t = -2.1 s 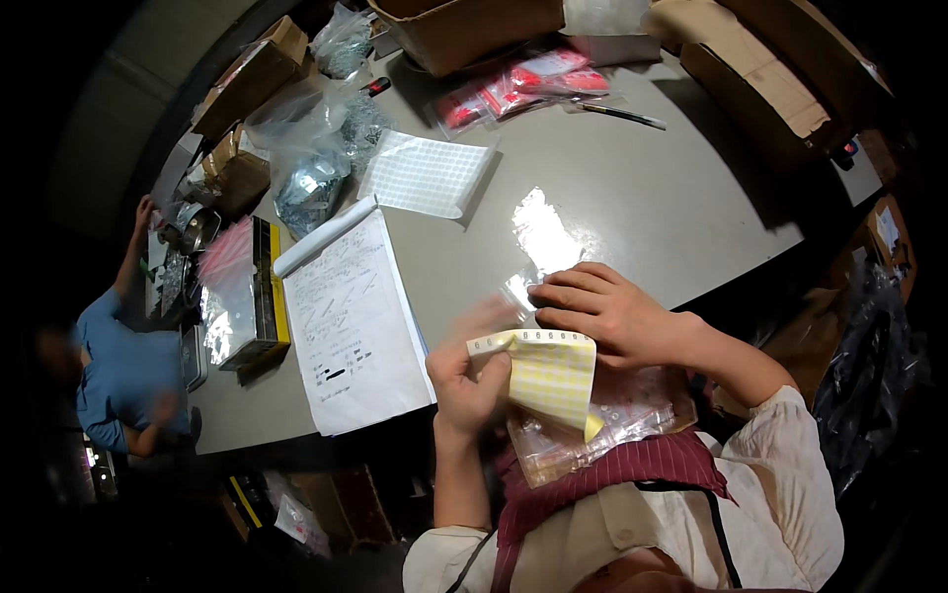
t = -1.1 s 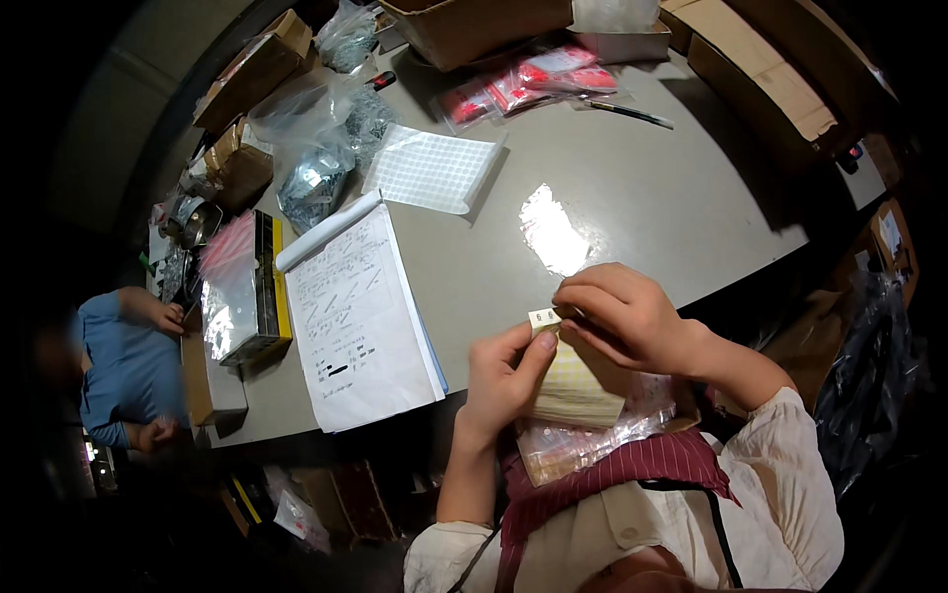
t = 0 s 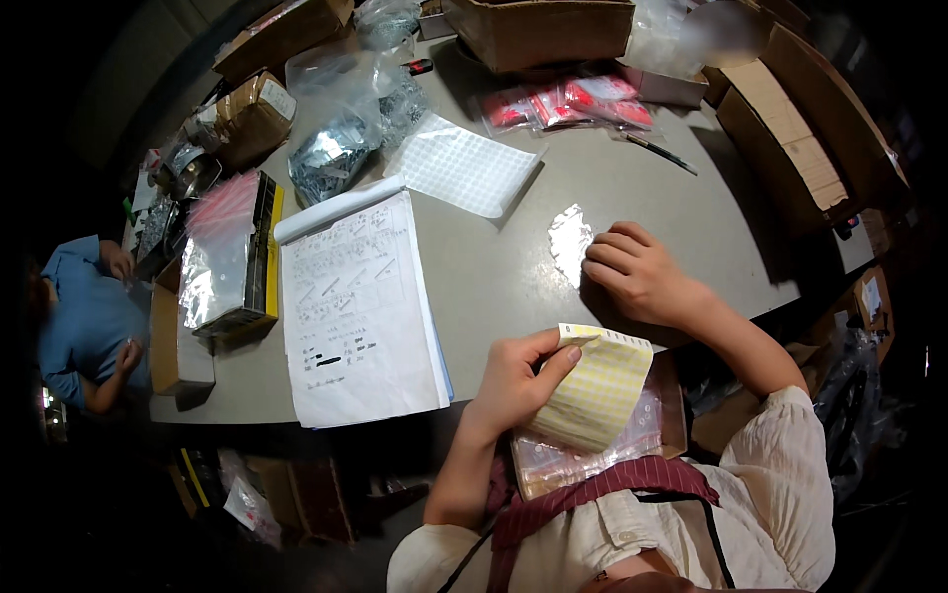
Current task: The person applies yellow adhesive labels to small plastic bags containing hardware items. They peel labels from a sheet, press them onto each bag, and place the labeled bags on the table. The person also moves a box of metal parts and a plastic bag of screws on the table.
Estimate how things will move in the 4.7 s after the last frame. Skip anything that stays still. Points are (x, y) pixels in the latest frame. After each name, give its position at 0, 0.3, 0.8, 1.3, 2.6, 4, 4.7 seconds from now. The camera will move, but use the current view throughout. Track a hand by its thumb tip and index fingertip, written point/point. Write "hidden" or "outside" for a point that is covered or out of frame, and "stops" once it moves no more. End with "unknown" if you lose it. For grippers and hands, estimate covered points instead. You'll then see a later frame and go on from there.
yellow label sheet: (592, 388) (597, 390) (596, 407) (590, 409) (591, 423) (583, 382) (592, 390)
small clear zip bag: (581, 255) (624, 280) (628, 303) hidden (616, 332) hidden hidden
small clear zip bag: hidden hidden hidden hidden (593, 277) (598, 277) (603, 326)
left hand: (575, 351)/(583, 343) (573, 355)/(584, 344) (562, 374)/(574, 356) (572, 362)/(582, 358) (559, 383)/(572, 378) (569, 349)/(578, 333) (563, 371)/(572, 351)
right hand: (610, 280)/(601, 269) (667, 316)/(656, 295) (657, 340)/(654, 328) (617, 352)/(607, 327) (665, 366)/(650, 352) (603, 293)/(604, 272) (642, 340)/(630, 324)

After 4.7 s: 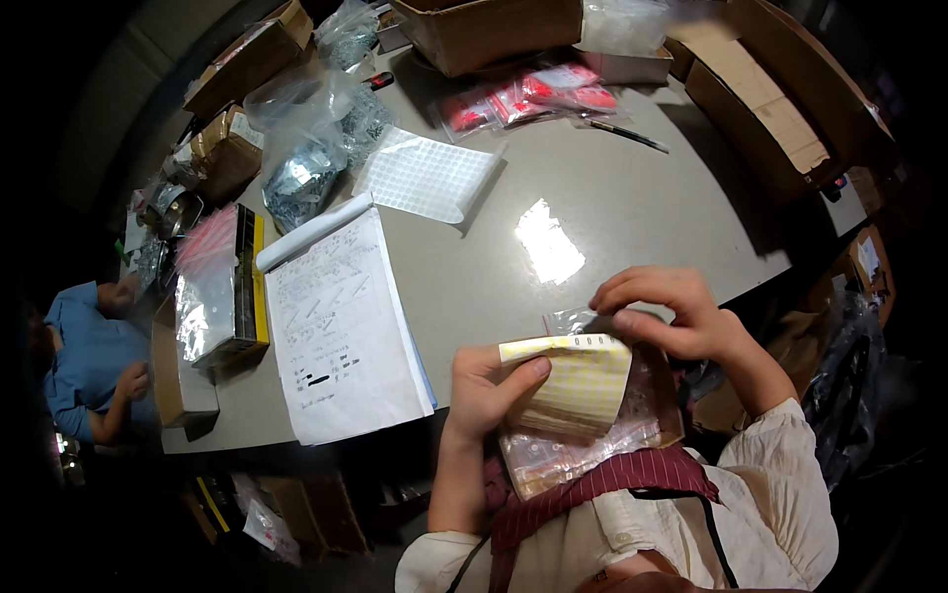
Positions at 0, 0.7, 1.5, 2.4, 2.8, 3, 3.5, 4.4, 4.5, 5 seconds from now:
yellow label sheet: (575, 385) (571, 381) (578, 388) (567, 375) (571, 374) (576, 379) (550, 449) (563, 390) stops
small clear zip bag: (555, 255) (555, 255) (565, 285) hidden hidden hidden hidden hidden hidden hidden
small clear zip bag: hidden hidden (535, 232) (535, 232) (534, 226) (548, 237) (567, 299) (530, 305) (541, 306) (541, 306)
left hand: (543, 369)/(551, 348) (552, 358)/(559, 335) (550, 372)/(559, 349) (545, 355)/(551, 328) (548, 356)/(552, 330) (552, 362)/(558, 338) (488, 441)/(507, 429) (524, 368)/(533, 343) (533, 358)/(542, 337) (531, 356)/(541, 334)
right hand: (621, 331)/(607, 315) (591, 323)/(585, 312) (626, 326)/(610, 317) (590, 308)/(585, 298) (555, 231)/(551, 221) (583, 254)/(576, 244) (605, 320)/(576, 311) (597, 305)/(565, 321) (608, 307)/(577, 306) (599, 331)/(592, 316)

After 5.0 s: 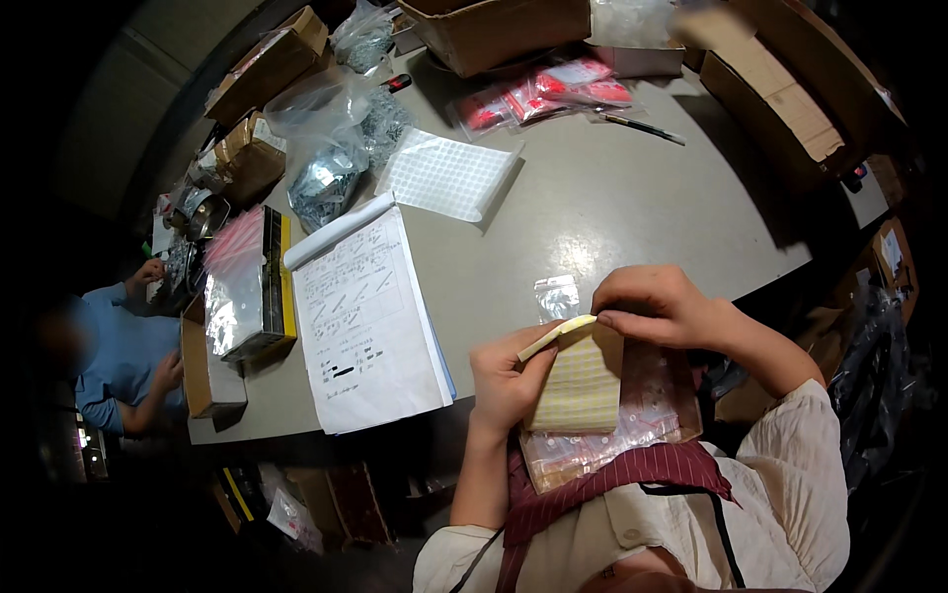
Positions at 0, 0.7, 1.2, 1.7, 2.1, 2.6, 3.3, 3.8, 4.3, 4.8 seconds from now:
yellow label sheet: (578, 377) (579, 379) (578, 381) (578, 393) (587, 408) (425, 447) (542, 252) (535, 260) (518, 260) (484, 314)
red-printed pack of small zip bags: (573, 74) (573, 74) (573, 74) (573, 74) (573, 74) (573, 74) (573, 74) (573, 74) (560, 84) (538, 131)
left hand: (548, 349)/(558, 327) (554, 354)/(566, 328) (556, 353)/(568, 328) (558, 364)/(575, 340) (564, 373)/(581, 353) (379, 345)/(387, 330) (493, 187)/(488, 167) (479, 201)/(478, 181) (453, 202)/(462, 185) (488, 173)/(534, 198)
right hand: (614, 323)/(607, 309) (609, 312)/(601, 304) (612, 316)/(610, 304) (597, 299)/(584, 281) (603, 330)/(580, 316) (680, 383)/(675, 385) (851, 575)/(855, 532) unknown

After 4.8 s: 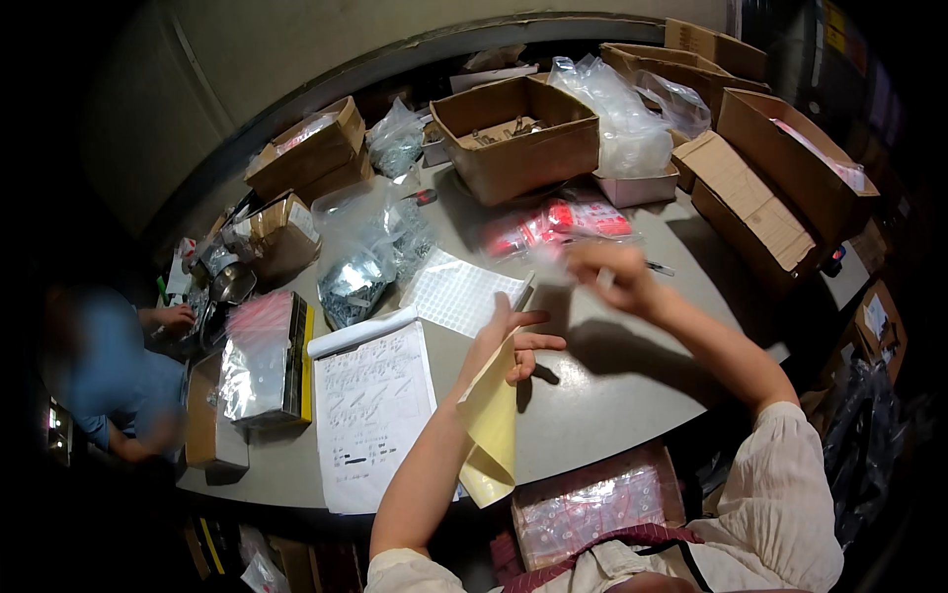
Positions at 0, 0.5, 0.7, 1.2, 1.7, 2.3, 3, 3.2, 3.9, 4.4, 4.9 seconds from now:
yellow label sheet: (492, 423) (489, 436) (487, 434) (495, 441) (511, 446) (509, 436) (502, 424) (512, 433) (512, 440) (512, 445) (494, 418)
red-printed pack of small zip bags: (551, 264) (551, 337) (549, 342) (553, 350) (560, 364) (570, 306) (532, 322) (529, 325) (550, 331) (549, 336) (520, 322)
left hand: (506, 300)/(543, 322) (535, 354)/(540, 335) (506, 341)/(500, 316) (537, 341)/(539, 343) (561, 343)/(561, 362) (536, 311)/(573, 337) (471, 295)/(535, 319) (518, 299)/(549, 334) (530, 297)/(560, 342) (534, 301)/(556, 352) (477, 290)/(529, 328)
right hand: (578, 273)/(575, 264) (584, 315)/(582, 310) (588, 329)/(593, 327) (575, 340)/(578, 344) (562, 361)/(570, 368) (593, 303)/(595, 294) (587, 347)/(553, 321) (586, 342)/(553, 316) (586, 336)/(559, 324) (584, 343)/(567, 330) (581, 318)/(580, 311)

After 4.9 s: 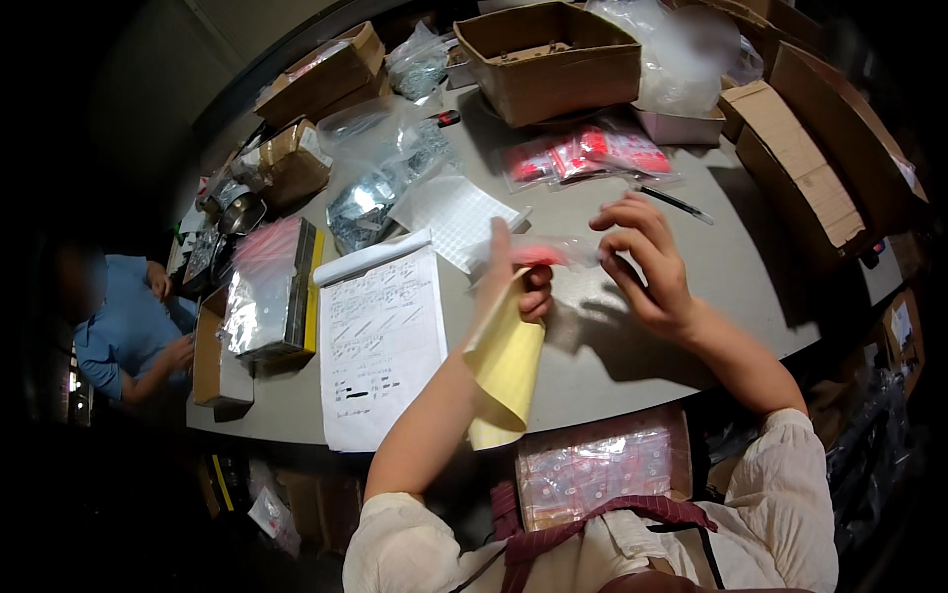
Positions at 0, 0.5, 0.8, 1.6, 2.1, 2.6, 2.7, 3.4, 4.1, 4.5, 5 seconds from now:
yellow label sheet: (504, 359) (492, 349) (517, 377) (569, 354) (554, 360) (559, 353) (554, 356) (583, 373) (592, 377) (594, 373) (561, 388)
small clear zip bag: (592, 255) (591, 262) (598, 274) hidden hidden hidden hidden hidden hidden hidden (595, 282)
left hand: (494, 217)/(549, 262) (480, 217)/(544, 261) (533, 227)/(561, 283) (584, 305)/(586, 285) (562, 285)/(570, 280) (550, 282)/(552, 260) (547, 283)/(546, 254) (578, 297)/(582, 293) (582, 299)/(580, 290) (579, 295)/(576, 284) (568, 323)/(566, 314)
right hand: (608, 257)/(607, 249) (601, 251)/(591, 241) (614, 245)/(606, 218) (595, 290)/(581, 252) (597, 293)/(586, 271) (605, 275)/(590, 253) (606, 276)/(592, 255) (593, 296)/(586, 280) (595, 283)/(595, 273) (594, 285)/(593, 272) (611, 278)/(612, 267)

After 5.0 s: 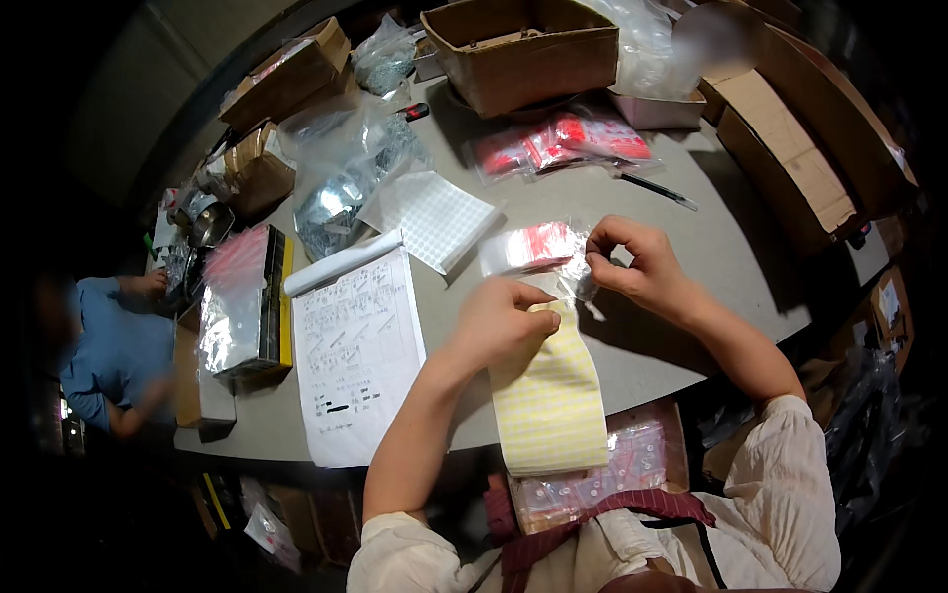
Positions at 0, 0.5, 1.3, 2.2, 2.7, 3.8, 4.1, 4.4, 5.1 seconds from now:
yellow label sheet: (548, 388) (547, 387) (577, 374) (567, 384) (572, 379) (553, 383) (546, 343) (516, 354) (566, 323)
small clear zip bag: (578, 276) (581, 281) hidden (565, 262) hidden (572, 261) (569, 262) (604, 395) hidden
left hand: (551, 320)/(548, 311) (544, 310)/(544, 309) (556, 297)/(560, 293) (553, 299)/(551, 287) (553, 296)/(556, 286) (549, 297)/(552, 289) (489, 262)/(502, 261) (430, 238)/(449, 232) (489, 240)/(481, 238)
right hand: (594, 272)/(595, 260) (623, 302)/(618, 294) (580, 284)/(575, 277) (585, 257)/(585, 252) (575, 285)/(573, 272) (596, 264)/(592, 257) (591, 265)/(574, 237) (632, 403)/(601, 391) (587, 267)/(565, 266)

